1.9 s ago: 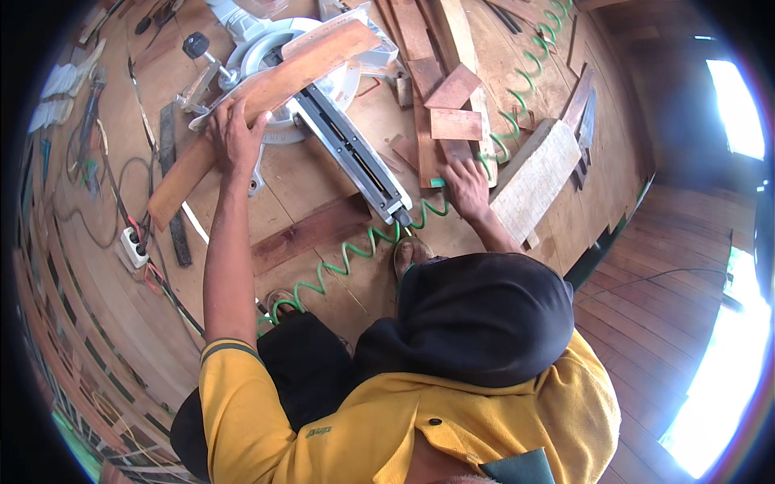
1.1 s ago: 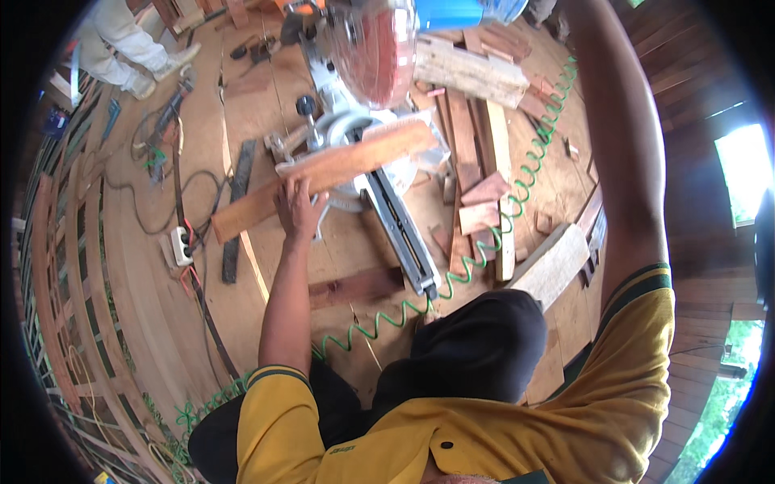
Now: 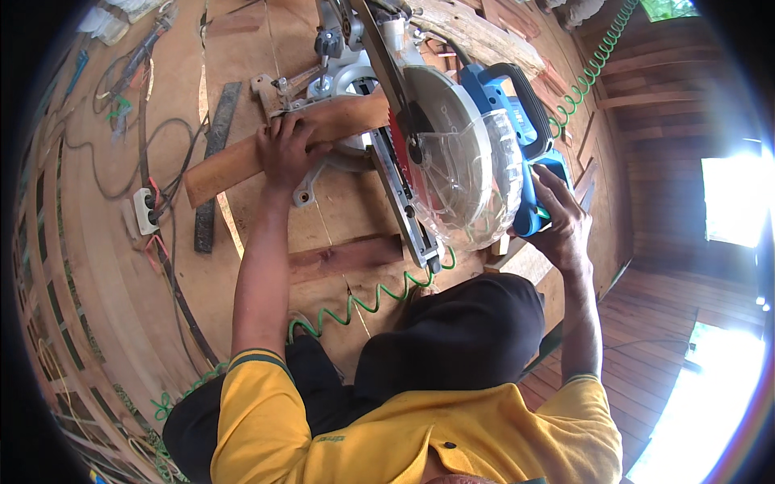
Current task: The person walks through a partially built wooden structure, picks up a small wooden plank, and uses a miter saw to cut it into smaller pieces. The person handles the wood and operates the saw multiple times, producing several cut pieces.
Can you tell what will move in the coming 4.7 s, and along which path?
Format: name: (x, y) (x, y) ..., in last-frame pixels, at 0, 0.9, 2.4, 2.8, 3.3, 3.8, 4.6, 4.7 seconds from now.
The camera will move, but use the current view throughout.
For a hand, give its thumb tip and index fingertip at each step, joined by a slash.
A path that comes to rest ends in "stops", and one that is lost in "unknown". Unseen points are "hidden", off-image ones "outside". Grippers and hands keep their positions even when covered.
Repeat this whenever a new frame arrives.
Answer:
blue and silver miter saw: (442, 151) (433, 154) (458, 132) (469, 95) stops
green carpenter's pencil: (544, 214) (519, 203) (598, 182) (704, 208) (644, 428) (718, 238) (653, 395) hidden
right hand: (515, 223)/(528, 177) (510, 201)/(514, 167) (593, 188)/(584, 140) (697, 190)/(692, 163) (684, 413)/(698, 386) (686, 286)/(690, 281) (663, 385)/(670, 414) unknown

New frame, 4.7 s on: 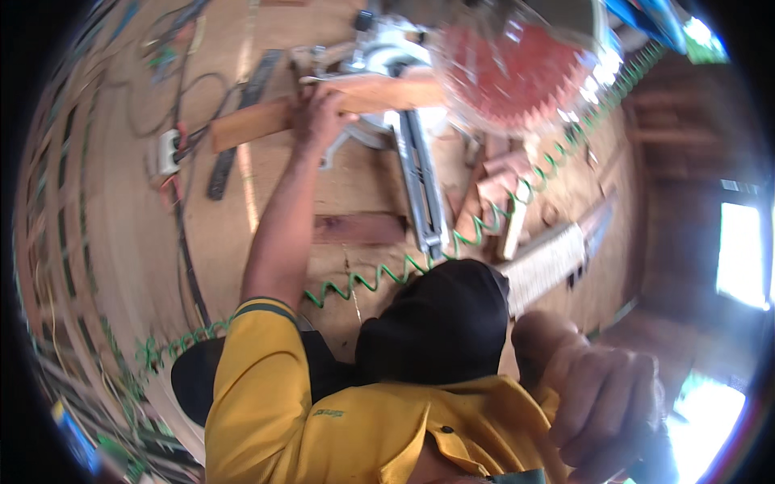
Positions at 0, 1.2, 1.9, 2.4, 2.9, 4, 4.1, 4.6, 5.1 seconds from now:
blue and silver miter saw: (478, 67) (489, 61) (451, 151) (454, 142) (448, 121) (440, 51) (447, 29) (467, 12) (467, 12)
long reddish-brown wooden plank: (329, 103) (331, 99) (320, 102) (320, 103) (316, 106) (307, 108) stops
left hand: (352, 117)/(342, 95) (347, 118)/(339, 93) (347, 120)/(337, 99) (351, 120)/(340, 98) (353, 119)/(342, 97) (352, 121)/(341, 97) (353, 121)/(342, 96) (344, 123)/(338, 94) (332, 130)/(329, 100)

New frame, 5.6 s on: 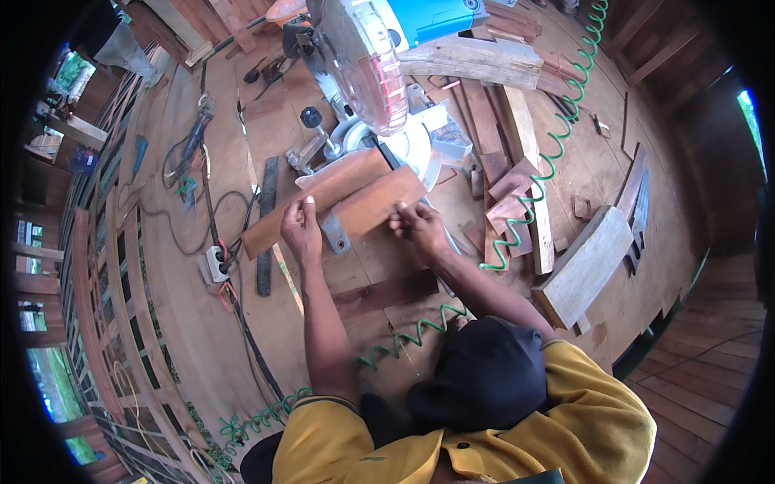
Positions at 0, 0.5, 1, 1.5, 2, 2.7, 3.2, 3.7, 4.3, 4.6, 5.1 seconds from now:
long reddish-brown wooden plank: (315, 197) (319, 197) (301, 202) (320, 210) (322, 273) (335, 291) (309, 244) (333, 256) (323, 250) stops
short reddish-brown wood piece: (378, 202) (363, 177) hidden hidden hidden (292, 239) (262, 214) (289, 220) (291, 225) (294, 219) hidden
left hand: (311, 199)/(308, 199) (361, 202)/(352, 188) (337, 194)/(331, 183) (305, 244)/(309, 220) (253, 309)/(282, 205) (282, 291)/(318, 263) (298, 239)/(305, 216) (271, 319)/(308, 218) (264, 294)/(303, 215) (270, 295)/(309, 216) (272, 294)/(312, 216)
right hand: (403, 204)/(399, 212) (383, 213)/(381, 210) (411, 262)/(410, 253) (338, 266)/(335, 214) (356, 288)/(323, 256) (362, 301)/(338, 311) (352, 304)/(351, 199) (374, 306)/(367, 210) (364, 304)/(360, 214) stops

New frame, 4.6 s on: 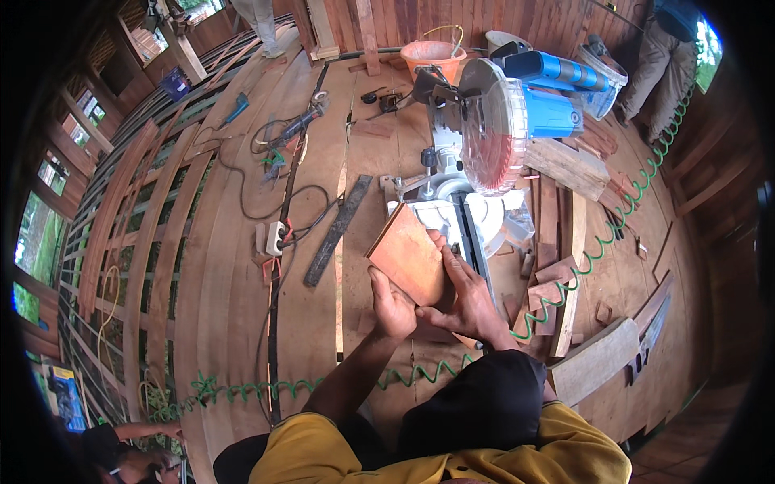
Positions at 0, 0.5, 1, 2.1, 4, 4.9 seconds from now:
long reddish-brown wooden plank: (414, 259) (416, 258) (410, 260) (442, 275) (438, 319) (434, 304)
short reddish-brown wood piece: (390, 226) hidden hidden hidden (406, 286) (371, 148)
green carpenter's pencil: hidden hidden hidden hidden (464, 316) (469, 331)
left hand: (362, 269)/(412, 227) (362, 269)/(415, 228) (378, 271)/(413, 231) (393, 272)/(382, 262) (396, 280)/(403, 281) (356, 163)/(344, 160)
right hand: (420, 315)/(445, 240) (420, 315)/(448, 240) (419, 310)/(443, 238) (592, 395)/(584, 334) (463, 335)/(465, 329) (463, 355)/(470, 347)

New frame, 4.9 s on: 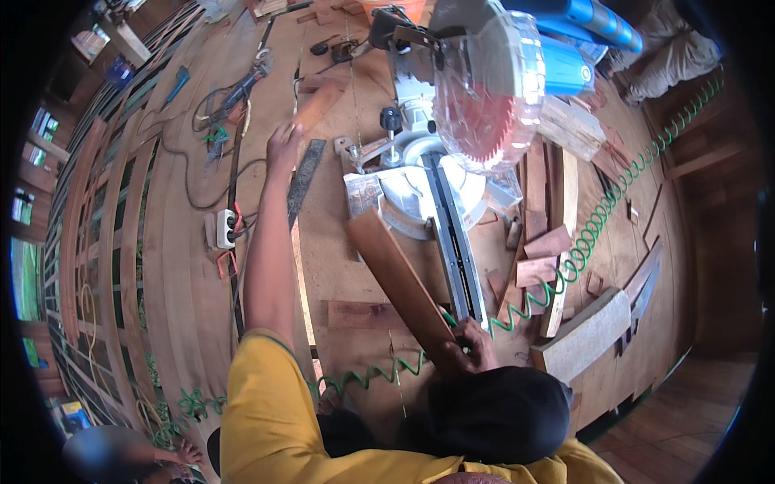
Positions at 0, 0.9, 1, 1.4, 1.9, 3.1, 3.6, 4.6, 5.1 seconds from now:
blue and silver miter saw: (478, 103) (478, 103) (478, 103) (478, 103) (478, 103) (477, 179) (488, 234) (484, 219) (484, 219)
long reddish-brown wooden plank: (406, 290) (436, 222) (438, 212) (418, 182) (418, 180) (403, 183) (404, 184) (394, 187) (393, 188)
green carpenter's pencil: (449, 319) (440, 281) (485, 282) hidden hidden hidden hidden hidden hidden
left hand: (297, 128)/(284, 125) (372, 285)/(364, 233) (371, 262)/(367, 209) (377, 218)/(374, 184) (401, 202)/(394, 185) (394, 207)/(390, 187) stops
right hand: (444, 346)/(452, 337) (435, 300)/(426, 289) (478, 314)/(473, 294) (665, 455)/(697, 443) unknown

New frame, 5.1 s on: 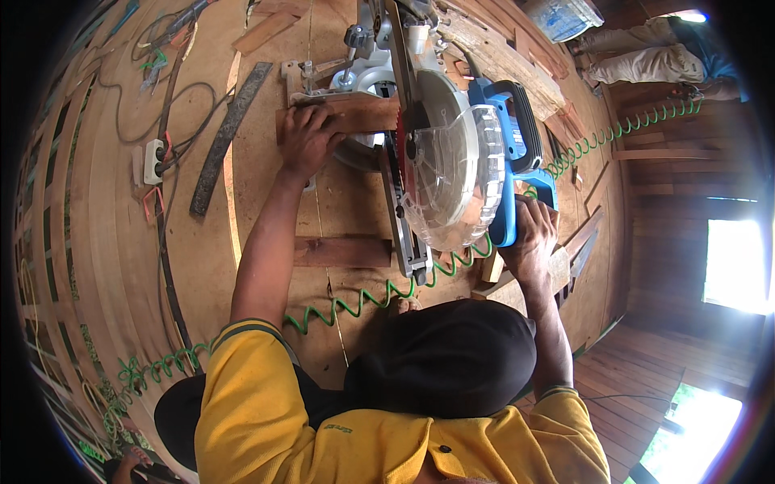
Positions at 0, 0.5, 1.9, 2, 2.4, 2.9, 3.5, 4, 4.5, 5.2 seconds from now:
blue and silver miter saw: (444, 155) (444, 155) (442, 135) (440, 127) (432, 103) (450, 57) (442, 54) stops
long reddish-brown wooden plank: (345, 117) (344, 117) (343, 118) (340, 117) (338, 116) (337, 114) (342, 112) (327, 119) (331, 176) (334, 248)
short reddish-brown wood piece: hidden hidden hidden hidden hidden (416, 111) (416, 111) (423, 123) (374, 199) (340, 235)
left hand: (341, 135)/(343, 116) (341, 136)/(339, 120) (344, 137)/(337, 122) (343, 137)/(337, 122) (343, 139)/(338, 123) (342, 137)/(336, 121) (334, 136)/(330, 115) (289, 133)/(276, 121) (291, 221)/(285, 202) (295, 257)/(326, 205)
right hand: (501, 222)/(510, 204) (495, 225)/(508, 203) (496, 198)/(508, 187) (496, 188)/(507, 178) (493, 154)/(497, 137) (562, 57)/(579, 26) (471, 160)/(466, 159) (441, 132)/(436, 136) (402, 212)/(396, 215) (366, 223)/(366, 217)

